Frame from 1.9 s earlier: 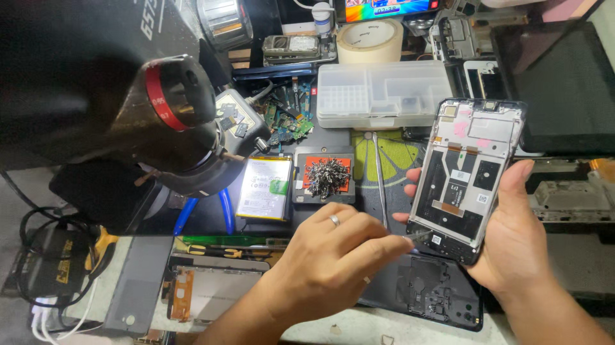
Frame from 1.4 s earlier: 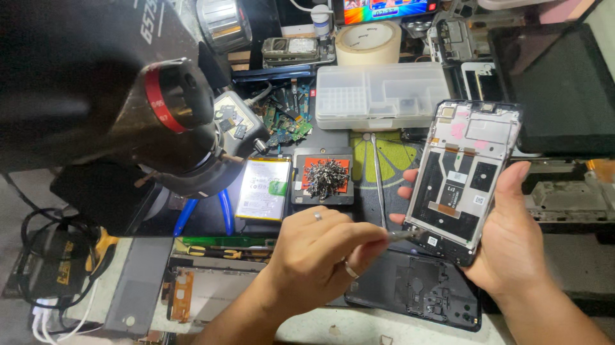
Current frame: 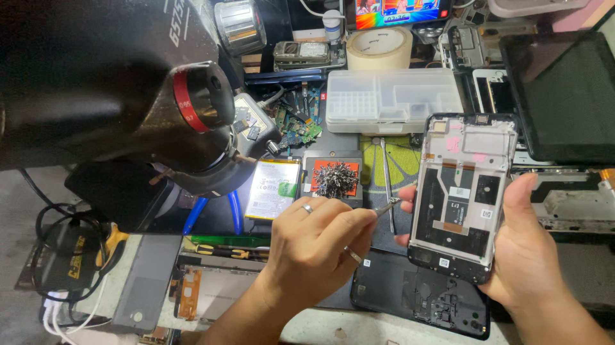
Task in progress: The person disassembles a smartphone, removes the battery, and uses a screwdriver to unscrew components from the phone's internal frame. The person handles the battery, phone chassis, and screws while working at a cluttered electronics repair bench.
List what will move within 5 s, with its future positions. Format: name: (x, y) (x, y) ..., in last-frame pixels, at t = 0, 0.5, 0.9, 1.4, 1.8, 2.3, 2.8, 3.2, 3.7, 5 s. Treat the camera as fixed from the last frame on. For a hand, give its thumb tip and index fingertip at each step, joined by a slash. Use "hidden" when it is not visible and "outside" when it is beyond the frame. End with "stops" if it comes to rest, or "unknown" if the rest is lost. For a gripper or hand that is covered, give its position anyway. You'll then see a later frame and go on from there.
smartphone internal frame with flex cables: (463, 196) (472, 190) (475, 188) (474, 191) (471, 191) (469, 192) (472, 190) (473, 193) (474, 192) (467, 194)
thin metal hand tool: (381, 210) (376, 201) (429, 254) (427, 254) (426, 254) (423, 252) (427, 250) (426, 251) (428, 250) (376, 208)
left hand: (369, 228)/(368, 218) (361, 221)/(362, 210) (399, 275)/(415, 259) (397, 283)/(415, 268) (397, 278)/(416, 265) (400, 271)/(410, 255) (402, 268)/(411, 255) (400, 270)/(408, 256) (401, 270)/(412, 256) (359, 216)/(357, 211)
right hand: (535, 173)/(430, 169) (551, 166)/(445, 157) (551, 167)/(450, 153) (546, 171)/(441, 162) (538, 172)/(437, 165) (534, 175)/(441, 165) (540, 176)/(442, 164) (537, 175)/(442, 162) (518, 174)/(445, 164) (464, 201)/(430, 173)

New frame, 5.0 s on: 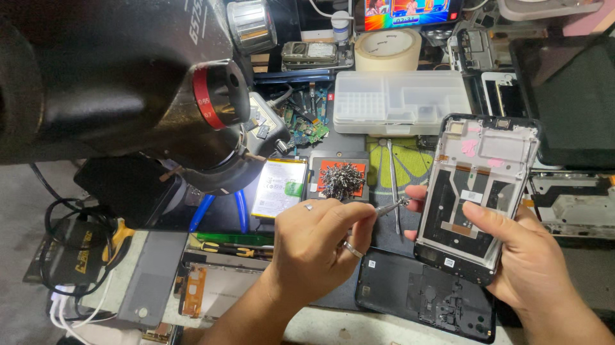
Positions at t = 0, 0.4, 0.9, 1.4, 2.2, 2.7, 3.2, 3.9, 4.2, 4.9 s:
smartphone internal frame with flex cables: (476, 196) (481, 194) (487, 194) (507, 183) (502, 186) (510, 185) (510, 184) (514, 184) (514, 182) (490, 193)
thin metal hand tool: (384, 209) (381, 204) (387, 207) (410, 233) (409, 239) (418, 238) (409, 239) (405, 233) (416, 235) (389, 213)
left hand: (367, 216)/(366, 211) (364, 215)/(363, 206) (369, 215)/(367, 208) (384, 259)/(401, 248) (384, 266)/(399, 256) (399, 263)/(403, 242) (393, 255)/(400, 237) (386, 256)/(402, 238) (387, 257)/(408, 237) (368, 219)/(370, 208)
right hand: (473, 204)/(438, 176) (478, 197)/(442, 176) (507, 180)/(453, 163) (595, 164)/(477, 148) (582, 172)/(469, 152) (587, 171)/(477, 150) (587, 173)/(475, 153) (593, 174)/(478, 153) (598, 172)/(478, 150) (568, 170)/(457, 158)

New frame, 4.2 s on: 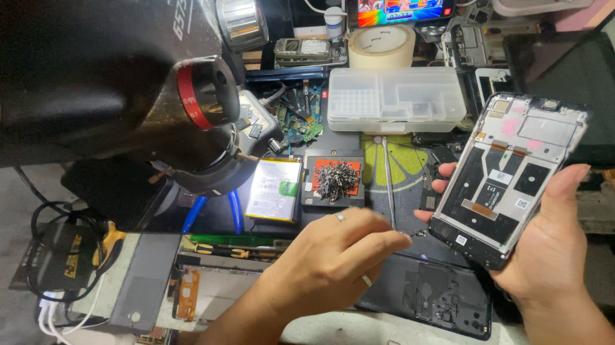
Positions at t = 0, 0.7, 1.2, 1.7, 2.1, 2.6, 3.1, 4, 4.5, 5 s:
smartphone internal frame with flex cables: (507, 180) (484, 191) (476, 195) (475, 198) (491, 190) (507, 180) stops
thin metal hand tool: (410, 236) (383, 214) (382, 213) (389, 216) (385, 206) (419, 248) (420, 255) (421, 253) (426, 249) (423, 248)
left hand: (381, 258)/(402, 237) (362, 219)/(363, 209) (362, 220)/(363, 210) (369, 224)/(373, 214) (369, 221)/(371, 207) (392, 272)/(408, 258) (399, 292)/(409, 279) (405, 285)/(417, 269) (409, 273)/(414, 254) (409, 272)/(412, 255)
right hand: (590, 170)/(471, 148) (560, 168)/(451, 157) (552, 169)/(442, 164) (554, 173)/(440, 168) (574, 165)/(458, 155) (589, 166)/(475, 146) (588, 167)/(472, 147) (583, 174)/(471, 151) (583, 172)/(470, 150) (580, 169)/(471, 148)

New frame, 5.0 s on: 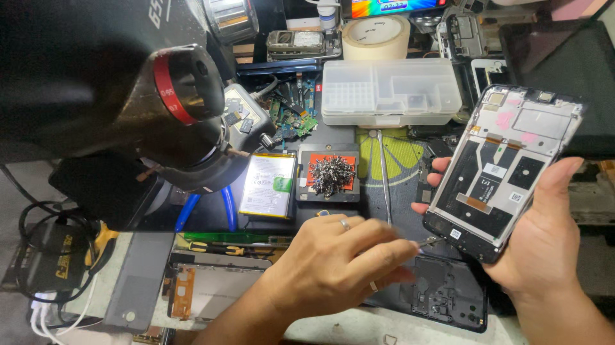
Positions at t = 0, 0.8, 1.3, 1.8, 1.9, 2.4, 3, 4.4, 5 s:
smartphone internal frame with flex cables: (504, 173) (508, 173) (485, 187) (490, 183) (493, 181) (493, 178) (509, 166) (490, 173) (494, 174)
thin metal hand tool: (420, 243) (412, 244) (387, 202) (384, 201) (379, 199) (377, 196) (413, 245) (431, 260) (430, 257)
left hand: (405, 269)/(408, 251) (396, 261)/(397, 245) (373, 224)/(371, 208) (374, 221)/(368, 205) (371, 215)/(365, 202) (370, 217)/(366, 205) (389, 272)/(405, 255) (407, 290)/(420, 275) (403, 288)/(416, 277)
right hand: (581, 160)/(469, 141) (587, 160)/(471, 140) (566, 169)/(444, 155) (569, 163)/(454, 155) (572, 164)/(456, 152) (590, 153)/(466, 139) (608, 147)/(485, 127) (583, 150)/(463, 137) (584, 157)/(461, 141)

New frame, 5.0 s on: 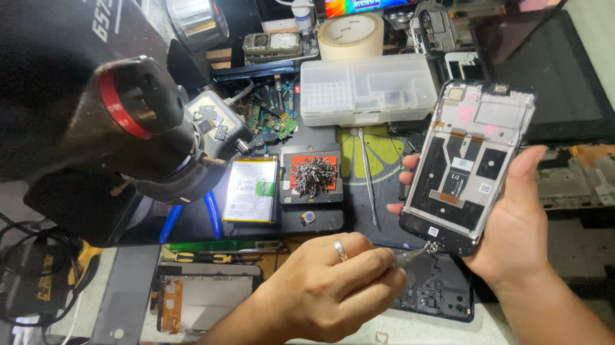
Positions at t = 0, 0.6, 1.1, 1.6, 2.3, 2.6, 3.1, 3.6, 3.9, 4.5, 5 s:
thin metal hand tool: (407, 256) (408, 255) (410, 258) (409, 250) (406, 248) (410, 247) (414, 248) (393, 234) (361, 204) (361, 203) (424, 261)
left hand: (384, 289)/(395, 277) (391, 290)/(400, 272) (380, 280)/(397, 264) (388, 274)/(396, 261) (388, 275)/(394, 256) (382, 268)/(393, 252) (388, 268)/(395, 254) (371, 244)/(369, 235) (346, 217)/(343, 208) (348, 218)/(343, 209) (401, 281)/(412, 269)
right hand: (549, 147)/(435, 136) (550, 158)/(438, 139) (548, 162)/(438, 142) (553, 158)/(444, 139) (552, 156)/(444, 136) (550, 157)/(443, 137) (555, 157)/(445, 136) (558, 152)/(445, 133) (554, 155)/(433, 137) (546, 159)/(427, 141) (537, 154)/(428, 146)

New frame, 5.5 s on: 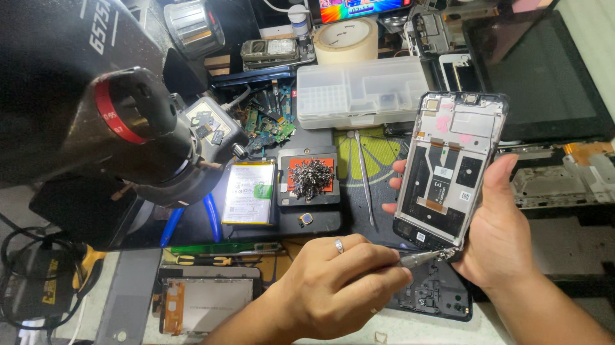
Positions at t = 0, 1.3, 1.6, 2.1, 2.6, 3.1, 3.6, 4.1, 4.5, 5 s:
smartphone internal frame with flex cables: (452, 175) (448, 179) (449, 179) (451, 177) (454, 177) (457, 175) (449, 182) (446, 184) (474, 170) (511, 155)
thin metal hand tool: (415, 259) (414, 256) (413, 255) (415, 258) (417, 255) (403, 247) (349, 202) (351, 205) (345, 201) (353, 199)
left hand: (393, 284)/(404, 273) (381, 280)/(403, 266) (381, 284)/(400, 269) (401, 285)/(398, 264) (395, 278)/(400, 259) (380, 251)/(379, 240) (336, 214)/(332, 207) (341, 217)/(335, 210) (336, 213)/(330, 207) (342, 217)/(339, 206)
right hand: (516, 155)/(419, 147) (506, 166)/(424, 154) (507, 165)/(421, 156) (512, 161)/(427, 152) (514, 162)/(429, 150) (522, 159)/(430, 148) (518, 162)/(412, 152) (516, 163)/(414, 151) (549, 152)/(439, 136) (561, 138)/(481, 124)

